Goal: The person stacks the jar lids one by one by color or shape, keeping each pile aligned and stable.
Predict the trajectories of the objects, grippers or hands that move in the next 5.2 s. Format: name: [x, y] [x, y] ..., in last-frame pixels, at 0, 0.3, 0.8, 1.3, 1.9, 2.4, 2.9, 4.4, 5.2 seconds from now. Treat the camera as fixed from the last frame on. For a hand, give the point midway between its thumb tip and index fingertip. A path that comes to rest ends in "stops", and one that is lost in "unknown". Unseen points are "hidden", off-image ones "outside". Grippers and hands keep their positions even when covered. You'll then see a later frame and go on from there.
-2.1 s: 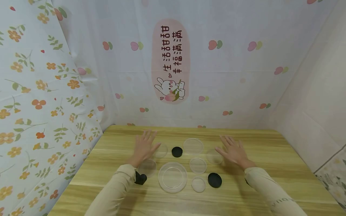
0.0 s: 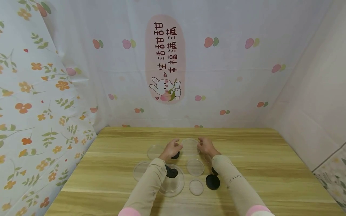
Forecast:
large clear plastic lid: [190, 147] [190, 147] [190, 147] [190, 147] [190, 147] [189, 145] [187, 145] [177, 165] [172, 176]
left hand: [183, 143] [183, 144] [185, 145] [184, 146] [184, 146] [181, 143] [180, 141] [169, 158] [166, 169]
right hand: [199, 141] [200, 143] [200, 144] [201, 146] [199, 144] [198, 140] [197, 140] [188, 157] [182, 167]

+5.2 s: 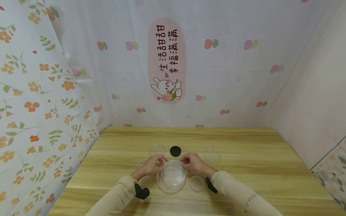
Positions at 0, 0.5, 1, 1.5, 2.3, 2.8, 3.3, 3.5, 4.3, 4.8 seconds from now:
left hand: [167, 167] [166, 167] [166, 167] [165, 168] [166, 166] [159, 162] [148, 157] [146, 157] [140, 161] [139, 163]
right hand: [183, 165] [181, 165] [180, 166] [180, 167] [180, 166] [179, 161] [167, 159] [163, 158] [155, 160] [153, 163]

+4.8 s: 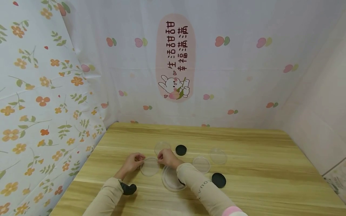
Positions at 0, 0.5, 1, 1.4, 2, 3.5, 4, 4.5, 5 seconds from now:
frosted round plastic lid: [150, 166] [150, 166] [153, 160] [160, 159] [173, 163] [176, 173] stops
left hand: [145, 161] [145, 160] [147, 155] [155, 153] [166, 157] [171, 166] [172, 165] [171, 162] [162, 154]
right hand: [158, 161] [159, 160] [162, 155] [169, 153] [180, 157] [184, 167] [183, 167] [182, 164] [179, 151]

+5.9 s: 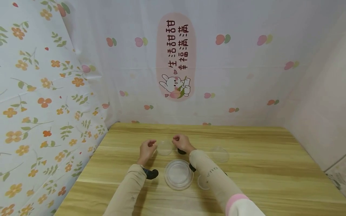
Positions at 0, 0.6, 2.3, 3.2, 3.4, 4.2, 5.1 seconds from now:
thin clear plastic lid: [165, 148] [165, 148] [158, 154] [170, 149] [174, 151] [179, 164] [179, 170]
left hand: [158, 144] [160, 147] [153, 151] [164, 145] [167, 146] [174, 159] [174, 166]

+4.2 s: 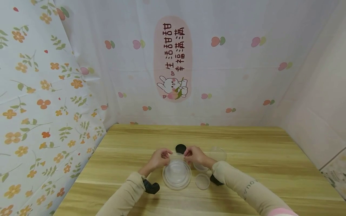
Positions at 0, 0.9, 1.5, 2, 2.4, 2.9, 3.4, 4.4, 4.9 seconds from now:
thin clear plastic lid: [177, 163] [177, 170] stops
left hand: [172, 158] [172, 166] [172, 168] [173, 167] [173, 167] [173, 165] [180, 159] [209, 151] [214, 152]
right hand: [186, 159] [185, 165] [185, 166] [185, 166] [186, 166] [191, 164] [204, 159] [228, 152] [230, 154]

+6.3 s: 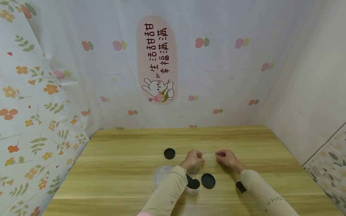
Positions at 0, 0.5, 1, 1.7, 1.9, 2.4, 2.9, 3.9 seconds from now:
small glossy clear lid: [209, 158] [208, 158] [203, 152] [190, 153] [185, 155] [174, 163] [167, 168] [164, 176]
left hand: [205, 159] [203, 156] [198, 150] [185, 148] [180, 150] [170, 158] [162, 165] [159, 172]
right hand: [218, 157] [217, 154] [212, 149] [198, 149] [194, 151] [184, 157] [177, 163] [173, 170]

